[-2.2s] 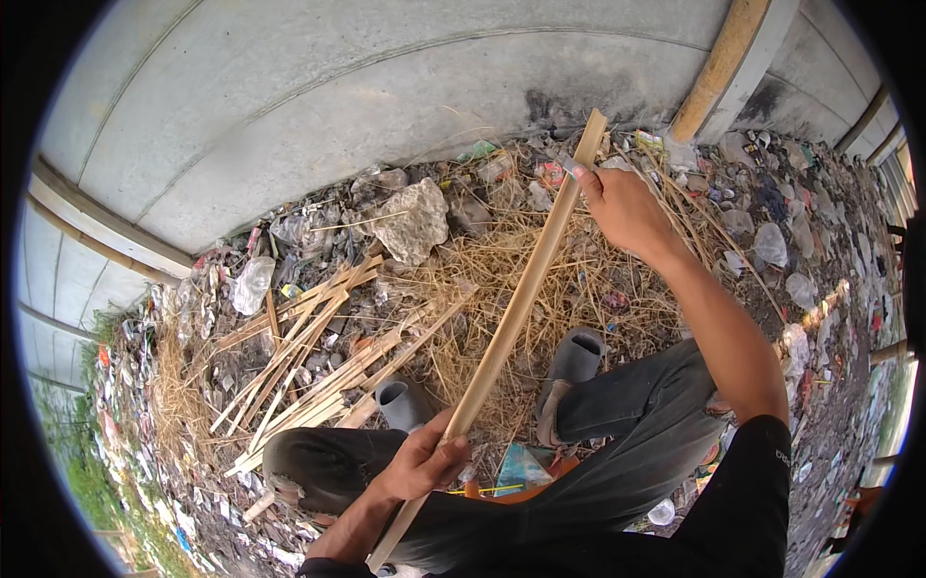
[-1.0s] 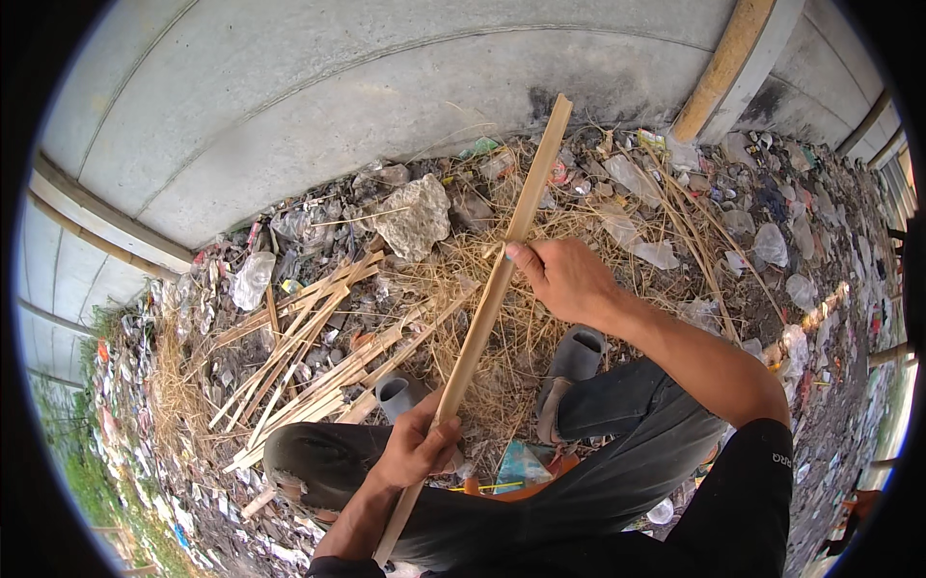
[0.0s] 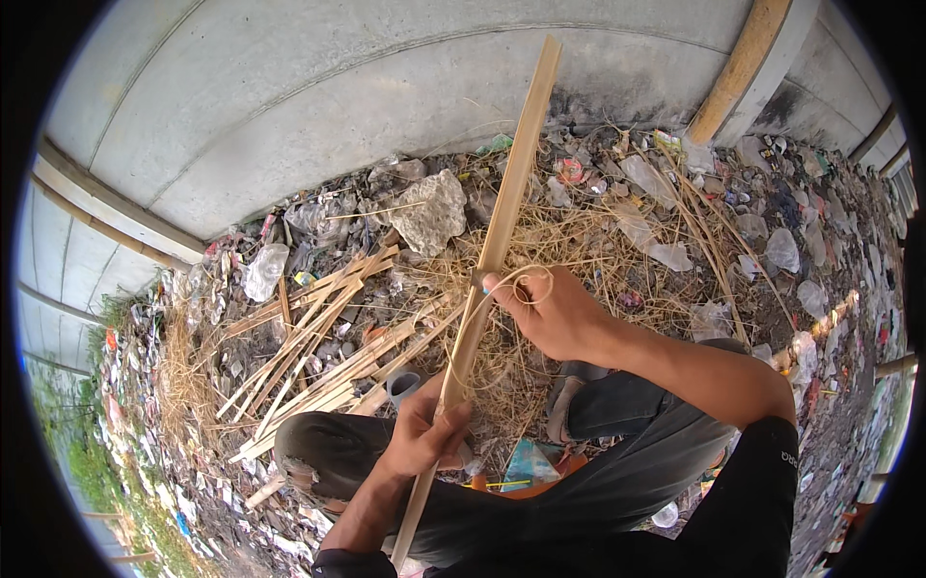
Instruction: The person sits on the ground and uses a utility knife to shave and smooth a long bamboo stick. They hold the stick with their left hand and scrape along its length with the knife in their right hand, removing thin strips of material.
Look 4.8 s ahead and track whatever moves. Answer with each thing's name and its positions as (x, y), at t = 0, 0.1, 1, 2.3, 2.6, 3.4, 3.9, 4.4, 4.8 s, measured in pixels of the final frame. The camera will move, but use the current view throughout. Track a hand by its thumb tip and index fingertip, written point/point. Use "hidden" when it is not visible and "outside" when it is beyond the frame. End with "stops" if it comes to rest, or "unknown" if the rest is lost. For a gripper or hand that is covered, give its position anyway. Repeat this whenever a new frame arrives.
long flat bamboo stick: (479, 303) (480, 303) (510, 325) (470, 299) (501, 296) (501, 302) (491, 293) (471, 299) (486, 292)
blue utility knife: (489, 282) (526, 248) (560, 234) (516, 321) (566, 186) (550, 176) (515, 227) (483, 278) (504, 352)
left hand: (467, 406)/(472, 375) (468, 408)/(472, 374) (493, 424)/(486, 366) (459, 399)/(449, 348) (471, 412)/(470, 356) (473, 416)/(472, 357) (467, 403)/(462, 351) (457, 402)/(454, 351) (463, 401)/(464, 350)
right hand: (488, 289)/(512, 317) (502, 249)/(519, 287) (521, 253)/(549, 245) (502, 338)/(525, 326) (558, 191)/(576, 209) (548, 184)/(564, 209) (513, 224)/(524, 243) (479, 280)/(501, 293) (471, 325)/(507, 361)

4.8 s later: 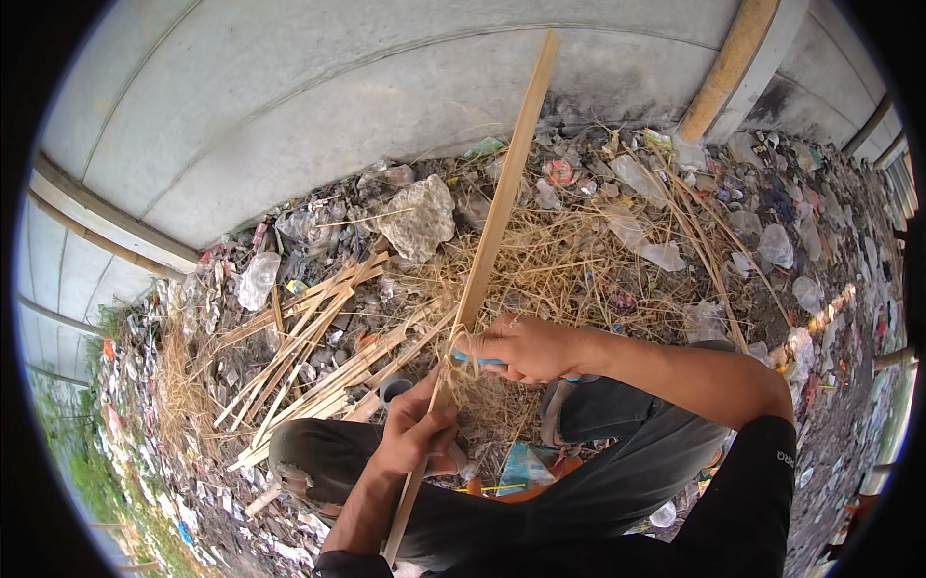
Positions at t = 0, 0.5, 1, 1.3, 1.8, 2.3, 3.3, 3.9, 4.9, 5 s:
long flat bamboo stick: (472, 301) (486, 311) (412, 344) (451, 312) (465, 309) (458, 307) (470, 319) (470, 328) (469, 312) (469, 307)
blue utility knife: (489, 361) (490, 334) (495, 469) (495, 267) (473, 303) (455, 341) (489, 342) (494, 250) (470, 368) (479, 355)
left hand: (451, 410)/(451, 359) (466, 400)/(457, 350) (420, 378)/(403, 336) (442, 395)/(436, 348) (450, 397)/(444, 348) (447, 399)/(444, 352) (456, 397)/(449, 353) (458, 406)/(468, 374) (458, 400)/(464, 366) (457, 403)/(464, 363)
right hand: (455, 335)/(493, 370) (472, 360)/(500, 351) (509, 474)/(506, 456) (488, 275)/(520, 286) (473, 304)/(498, 312) (451, 343)/(479, 358) (469, 376)/(485, 366) (485, 265)/(509, 284) (460, 358)/(507, 383) (462, 339)/(507, 373)

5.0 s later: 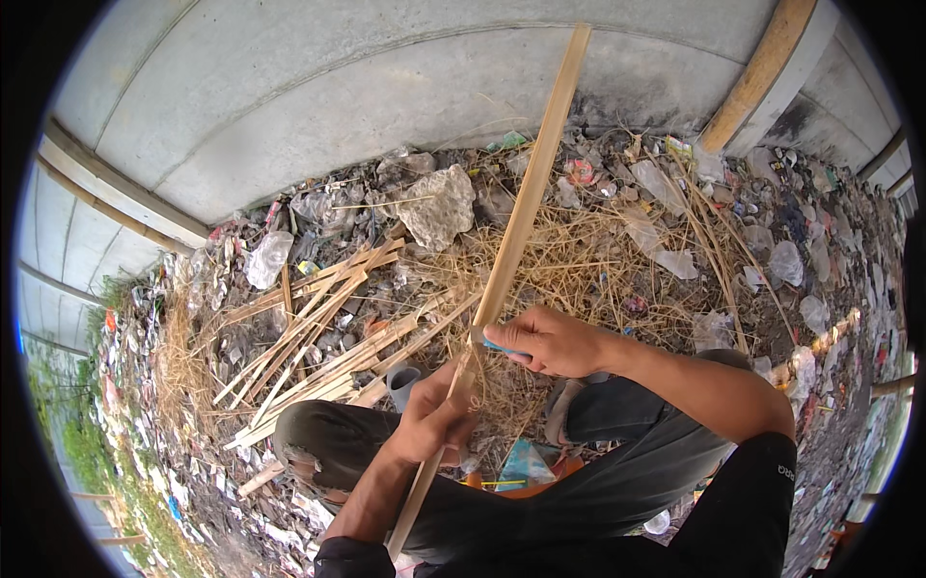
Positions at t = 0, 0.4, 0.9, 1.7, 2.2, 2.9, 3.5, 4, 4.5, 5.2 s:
long flat bamboo stick: (492, 298) (508, 310) (486, 308) (496, 307) (487, 302) (520, 306) (506, 299) (503, 300) (485, 300) (500, 306)
blue utility knife: (501, 347) (503, 344) (519, 405) (521, 254) (484, 330) (505, 349) (559, 236) (534, 224) (484, 330) (501, 340)
left hand: (473, 394)/(482, 354) (482, 396)/(478, 349) (471, 388)/(465, 342) (476, 397)/(480, 350) (472, 392)/(477, 342) (487, 404)/(492, 365) (476, 406)/(483, 350) (471, 412)/(483, 366) (467, 400)/(479, 360) (476, 398)/(470, 352)
right hand: (486, 329)/(526, 367) (482, 365)/(512, 357) (515, 446)/(529, 428) (505, 265)/(532, 287) (474, 333)/(513, 361) (499, 359)/(516, 353) (544, 241)/(567, 256) (520, 253)/(533, 276) (475, 336)/(491, 347) (482, 367)/(511, 356)

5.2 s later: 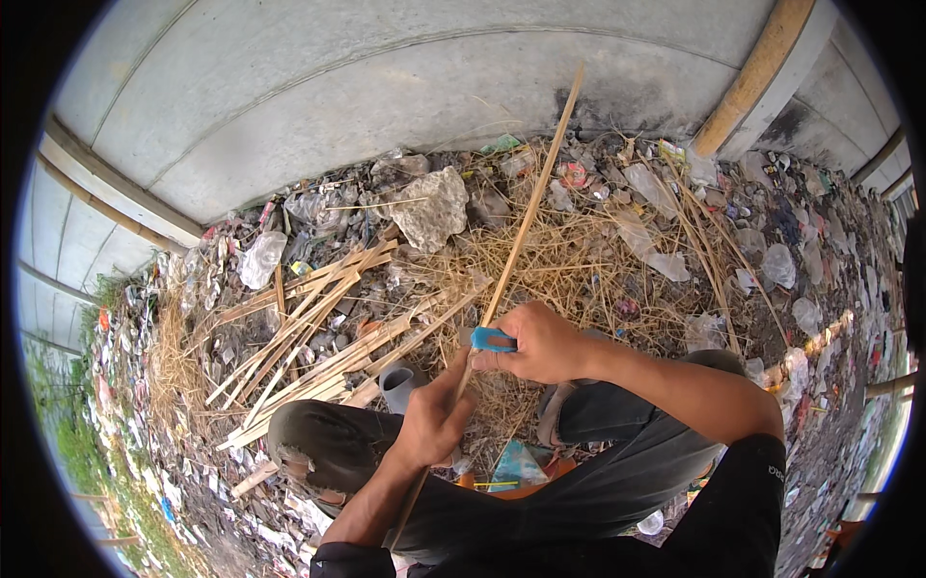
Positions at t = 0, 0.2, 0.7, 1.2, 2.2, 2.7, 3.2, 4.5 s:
long flat bamboo stick: (492, 306) (515, 310) (480, 303) (477, 314) (471, 301) (480, 300) (485, 314) (483, 322)
blue utility knife: (493, 340) (499, 353) (533, 254) (517, 226) (476, 322) (504, 344) (490, 380) (549, 183)
left hand: (468, 398)/(463, 352) (476, 412)/(480, 364) (467, 391)/(456, 357) (462, 397)/(452, 359) (459, 385)/(447, 348) (465, 397)/(460, 360) (470, 392)/(456, 348) (458, 408)/(444, 359)
right hand: (474, 366)/(503, 356) (490, 381)/(516, 368) (519, 262)/(550, 280) (521, 228)/(546, 259) (476, 319)/(504, 341) (479, 320)/(530, 356) (481, 410)/(513, 395) (531, 204)/(551, 239)

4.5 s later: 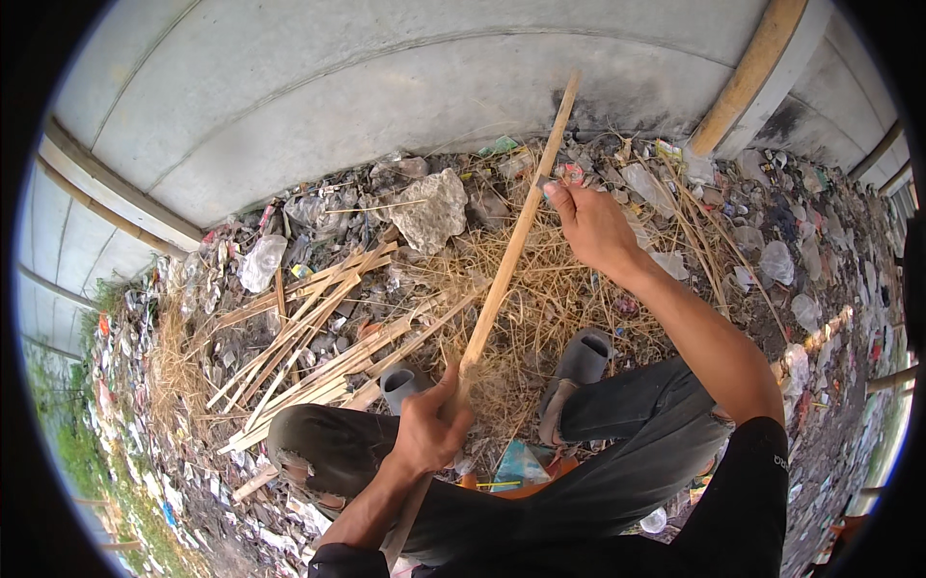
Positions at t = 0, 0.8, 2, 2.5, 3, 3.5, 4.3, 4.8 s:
long flat bamboo stick: (486, 321) (480, 303) (485, 309) (478, 315) (549, 341) (527, 320) (480, 334) (480, 341)
blue utility knife: (550, 184) (519, 329) (498, 323) (518, 265) (694, 156) (644, 174) (501, 327) (502, 306)
left hand: (462, 407)/(447, 358) (465, 394)/(445, 343) (466, 399)/(472, 358) (458, 411)/(461, 366) (462, 460)/(474, 424) (469, 446)/(477, 398) (458, 390)/(486, 374) (455, 394)/(483, 390)
right hand: (533, 204)/(552, 238) (488, 305)/(535, 346) (490, 334)/(523, 331) (513, 272)/(540, 281) (692, 151)/(696, 176) (631, 156)/(626, 181) (484, 345)/(509, 331) (495, 310)/(523, 308)

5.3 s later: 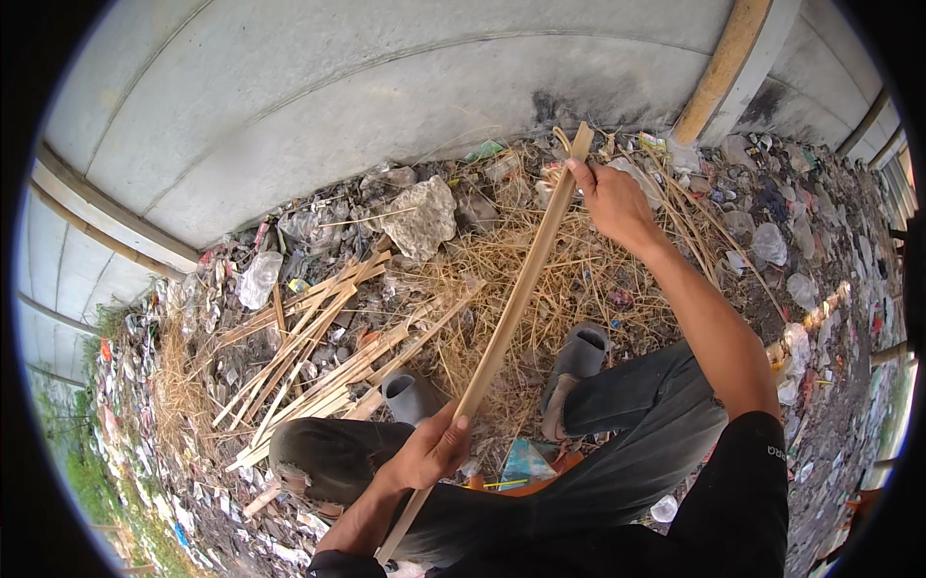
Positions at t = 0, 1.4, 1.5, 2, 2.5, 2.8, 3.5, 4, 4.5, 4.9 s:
long flat bamboo stick: (499, 341) (466, 349) (480, 351) (480, 351) (468, 335) (452, 322) (466, 334) (497, 351) (459, 317) (472, 319)
blue utility knife: (577, 165) (495, 291) (531, 224) (533, 223) (623, 160) (481, 362) (496, 271) (597, 153) (600, 175) (475, 375)
left hand: (463, 416)/(484, 410) (464, 407)/(463, 362) (464, 417)/(466, 372) (464, 431)/(464, 380) (458, 406)/(469, 381) (451, 392)/(453, 362) (461, 412)/(453, 375) (465, 444)/(459, 407) (447, 403)/(456, 372) (455, 394)/(466, 367)
right hand: (571, 166)/(588, 198) (488, 307)/(517, 313) (508, 250)/(530, 271) (529, 222)/(545, 243) (610, 158)/(629, 189) (473, 371)/(504, 355) (488, 285)/(513, 298) (590, 153)/(597, 190) (584, 177)/(602, 192) (474, 376)/(498, 360)

